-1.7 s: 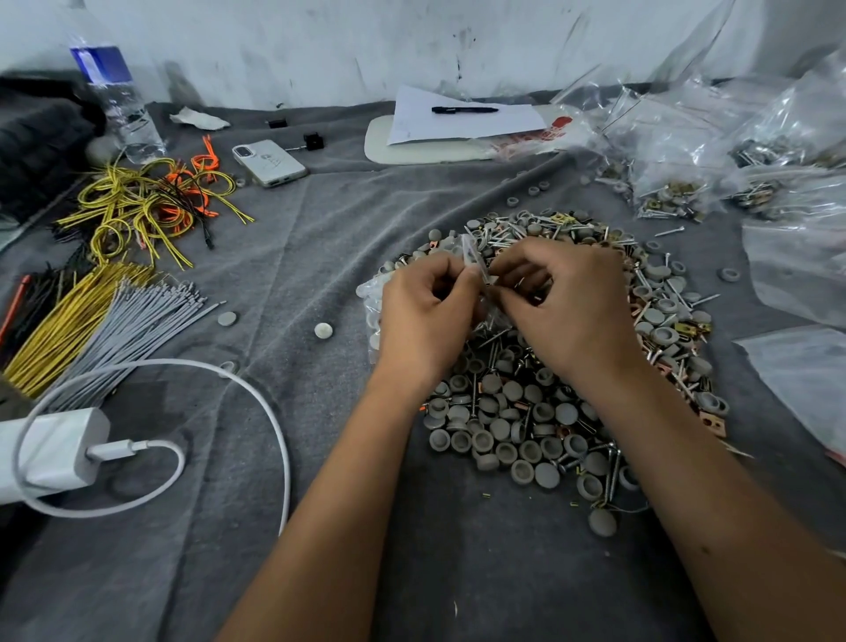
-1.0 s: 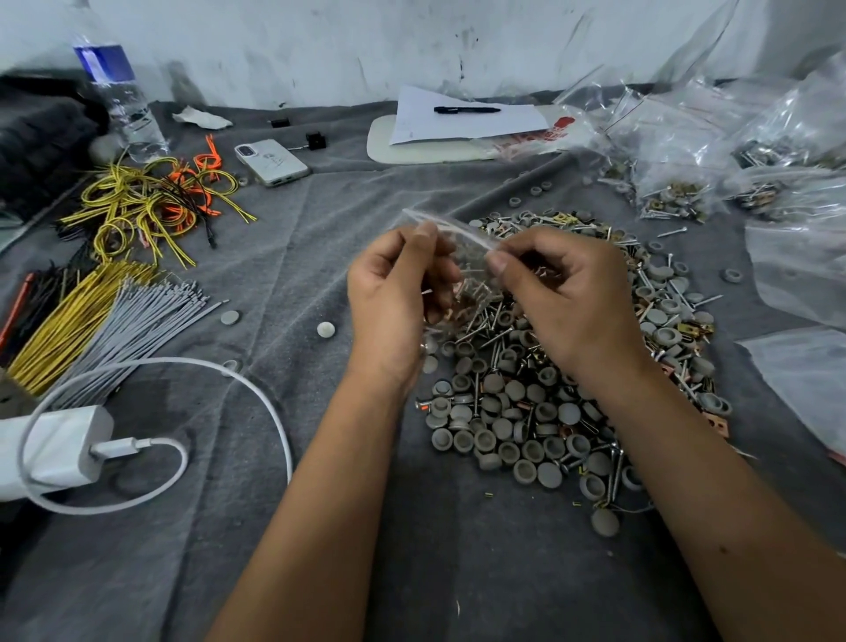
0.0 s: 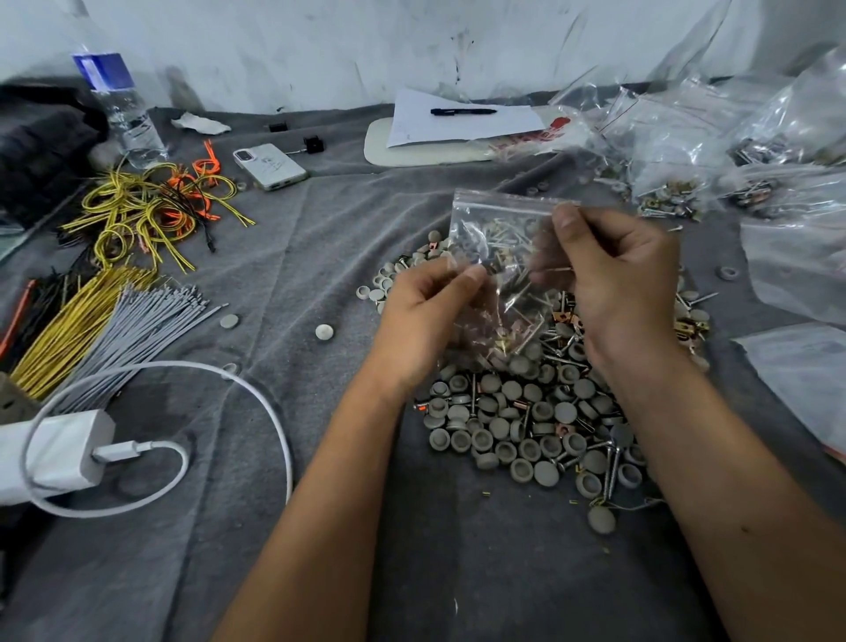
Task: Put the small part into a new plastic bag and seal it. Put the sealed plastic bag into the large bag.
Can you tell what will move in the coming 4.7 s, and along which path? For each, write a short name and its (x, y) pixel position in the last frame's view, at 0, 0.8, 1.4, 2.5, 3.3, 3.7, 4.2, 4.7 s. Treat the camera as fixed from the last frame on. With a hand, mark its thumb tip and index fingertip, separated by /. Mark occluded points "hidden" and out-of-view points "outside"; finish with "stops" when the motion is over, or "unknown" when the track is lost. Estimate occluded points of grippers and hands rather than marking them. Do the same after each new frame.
clear zip bag of small metal parts: (502, 278) (477, 299) (482, 301) (492, 304) (473, 295) (468, 254) (660, 184) (680, 168)
small clear zip bag: (794, 270) (794, 270) (794, 270) (794, 270) (794, 270) (794, 270) (806, 273) (815, 276)
left hand: (475, 271)/(487, 290) (475, 266)/(466, 260) (466, 269)/(466, 264) (467, 261)/(469, 270) (471, 259)/(471, 259) (477, 240)/(458, 234) (665, 210)/(649, 210) (713, 208)/(701, 217)
right hand: (561, 211)/(545, 219) (494, 247)/(494, 252) (502, 248)/(499, 246) (484, 261)/(487, 255) (509, 238)/(486, 246) (514, 240)/(504, 242) (710, 166)/(696, 180) (745, 207)/(785, 235)

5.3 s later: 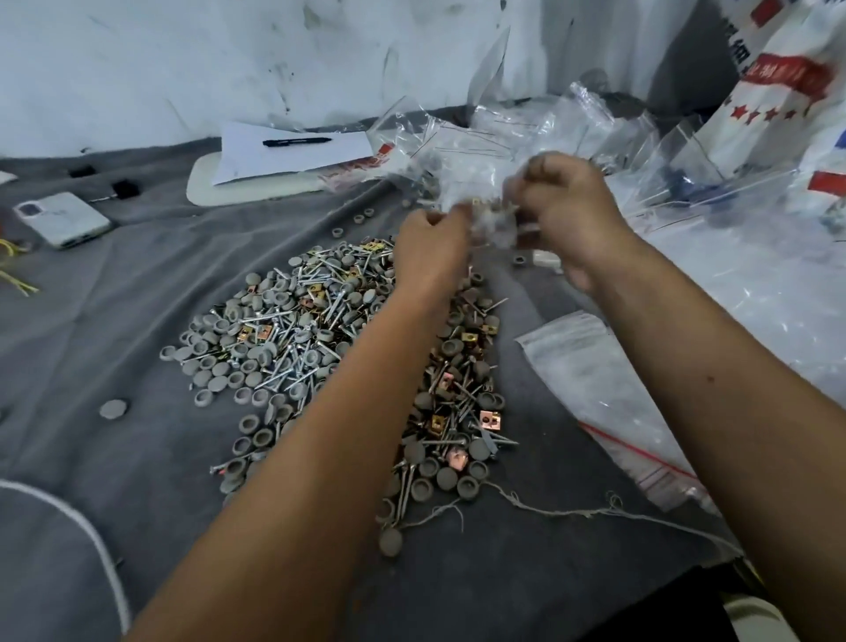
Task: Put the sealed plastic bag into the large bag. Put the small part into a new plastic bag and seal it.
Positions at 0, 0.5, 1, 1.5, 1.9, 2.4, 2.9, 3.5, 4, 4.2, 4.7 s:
small clear zip bag: (518, 228) (215, 354) (113, 391) (157, 384) (197, 380) (202, 379) (196, 369) (198, 370) (197, 357) (194, 362) (169, 349)
left hand: (465, 204)/(465, 223) (212, 361)/(208, 335) (191, 309)/(171, 355) (212, 355)/(216, 361) (226, 347)/(241, 355) (240, 328)/(252, 356) (245, 346)/(250, 353) (239, 348)/(252, 348) (259, 339)/(242, 364) (243, 344)/(232, 363) (246, 350)/(242, 362)
right hand: (504, 191)/(510, 195) (292, 241)/(295, 287) (213, 373)/(219, 377) (227, 370)/(231, 388) (222, 331)/(239, 369) (240, 341)/(237, 365) (243, 337)/(241, 364) (240, 325)/(241, 345) (232, 324)/(238, 354) (251, 321)/(243, 353) (254, 362)/(237, 344)

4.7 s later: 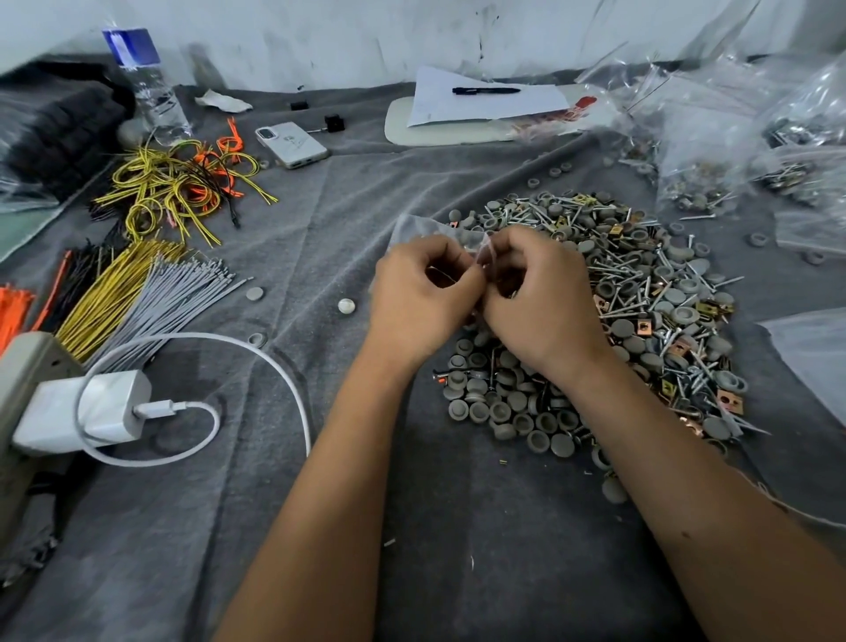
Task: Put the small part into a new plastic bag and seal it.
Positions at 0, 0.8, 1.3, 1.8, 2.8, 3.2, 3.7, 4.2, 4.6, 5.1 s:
small clear zip bag: (443, 252) (326, 201) (386, 299) (398, 280) (430, 275) (439, 281) (445, 285) (447, 283) (427, 268) (424, 271)
left hand: (475, 274)/(471, 284) (297, 165)/(296, 177) (461, 288)/(446, 296) (449, 286)/(451, 281) (419, 250)/(418, 258) (423, 261)/(427, 267) (464, 266)/(467, 269) (457, 263)/(461, 267) (416, 255)/(422, 252) (414, 258)/(419, 256)
right hand: (483, 285)/(476, 265) (435, 394)/(440, 374) (471, 278)/(470, 266) (470, 287)/(473, 271) (466, 280)/(477, 276) (457, 336)/(470, 325) (485, 275)/(484, 262) (480, 275)/(473, 257) (478, 263)/(479, 233) (449, 368)/(460, 354)

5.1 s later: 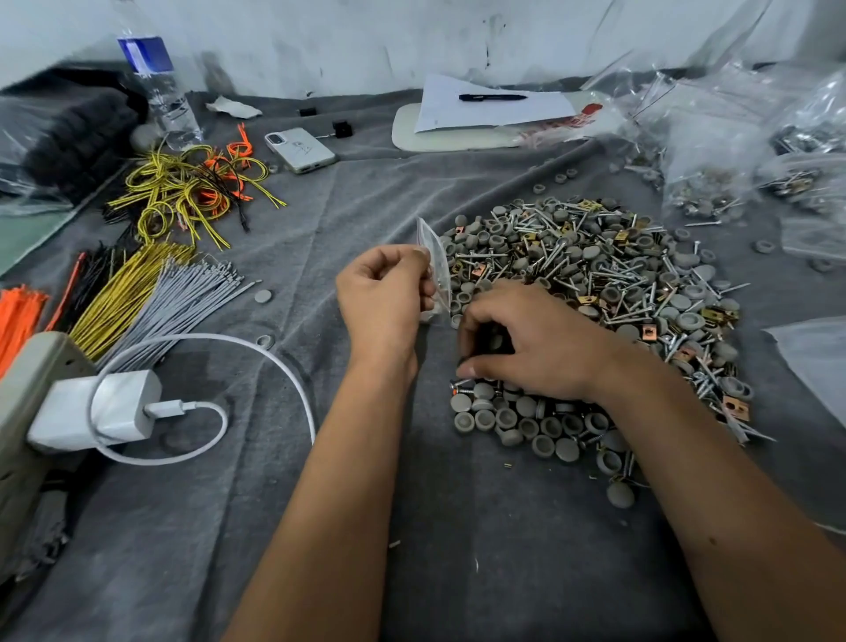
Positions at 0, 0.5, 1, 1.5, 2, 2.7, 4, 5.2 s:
small clear zip bag: (431, 275) (441, 283) (452, 276) (441, 275) (453, 278) (448, 288) (446, 275) (448, 288)
left hand: (421, 262)/(426, 260) (470, 266)/(478, 270) (451, 259)/(453, 260) (436, 258)/(438, 258) (444, 262)/(446, 264) (490, 274)/(490, 282) (430, 265)/(434, 264) (476, 265)/(481, 270)
right hand: (455, 371)/(466, 357) (492, 278)/(492, 261) (483, 282)/(474, 263) (467, 332)/(488, 324) (477, 351)/(499, 337) (503, 267)/(498, 249) (465, 338)/(464, 315) (492, 275)/(499, 260)

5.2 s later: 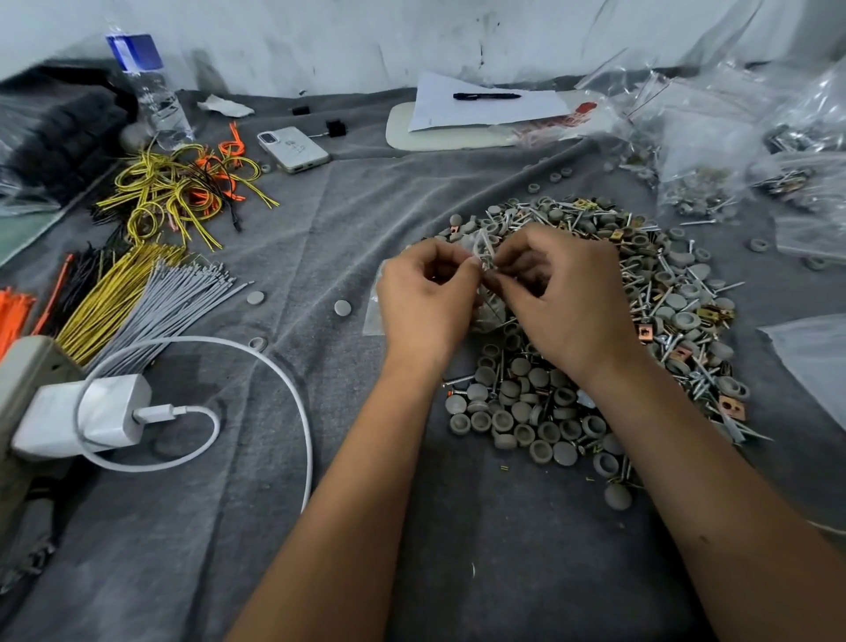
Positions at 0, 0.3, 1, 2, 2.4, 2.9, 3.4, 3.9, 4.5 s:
small clear zip bag: (443, 289) (447, 284) (444, 277) (450, 285) (449, 281) (451, 273) (456, 277) (456, 280) (457, 271)
left hand: (471, 265)/(476, 270) (466, 255)/(469, 259) (428, 261)/(435, 262) (469, 261)/(473, 266) (450, 255)/(453, 257) (443, 255)/(445, 257) (449, 260)/(452, 261) (465, 260)/(468, 266) (449, 252)/(452, 255)
right hand: (487, 274)/(494, 260) (484, 282)/(466, 271) (482, 319)/(482, 305) (484, 266)/(499, 262) (479, 273)/(472, 266) (480, 319)/(496, 287) (518, 245)/(515, 247) (497, 244)/(488, 240) (522, 247)/(525, 243)

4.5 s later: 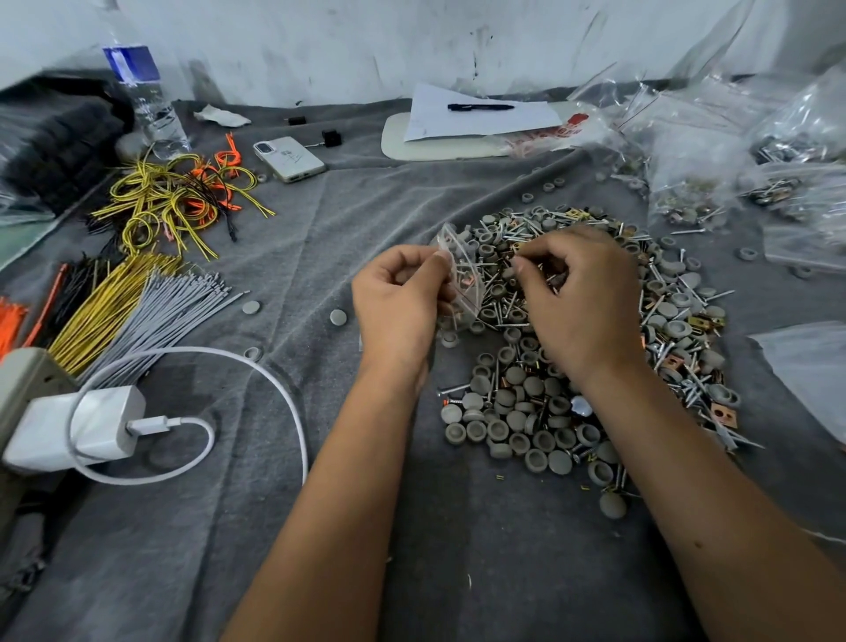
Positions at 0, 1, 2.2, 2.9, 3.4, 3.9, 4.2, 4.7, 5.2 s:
small clear zip bag: (452, 281) (430, 275) (444, 290) (446, 273) (431, 279) (430, 279) (443, 289) (450, 292) (442, 277)
left hand: (444, 262)/(447, 265) (420, 257)/(423, 256) (459, 272)/(464, 277) (432, 261)/(437, 264) (417, 260)/(422, 260) (418, 259)/(422, 260) (445, 270)/(447, 272) (461, 273)/(464, 277) (431, 260)/(433, 263)
right hand: (517, 258)/(519, 253) (480, 308)/(485, 294) (486, 287)/(478, 267) (475, 284)/(479, 273) (451, 404)/(443, 391) (470, 318)/(458, 301) (494, 263)/(495, 249) (482, 283)/(484, 264) (478, 280)/(482, 263)

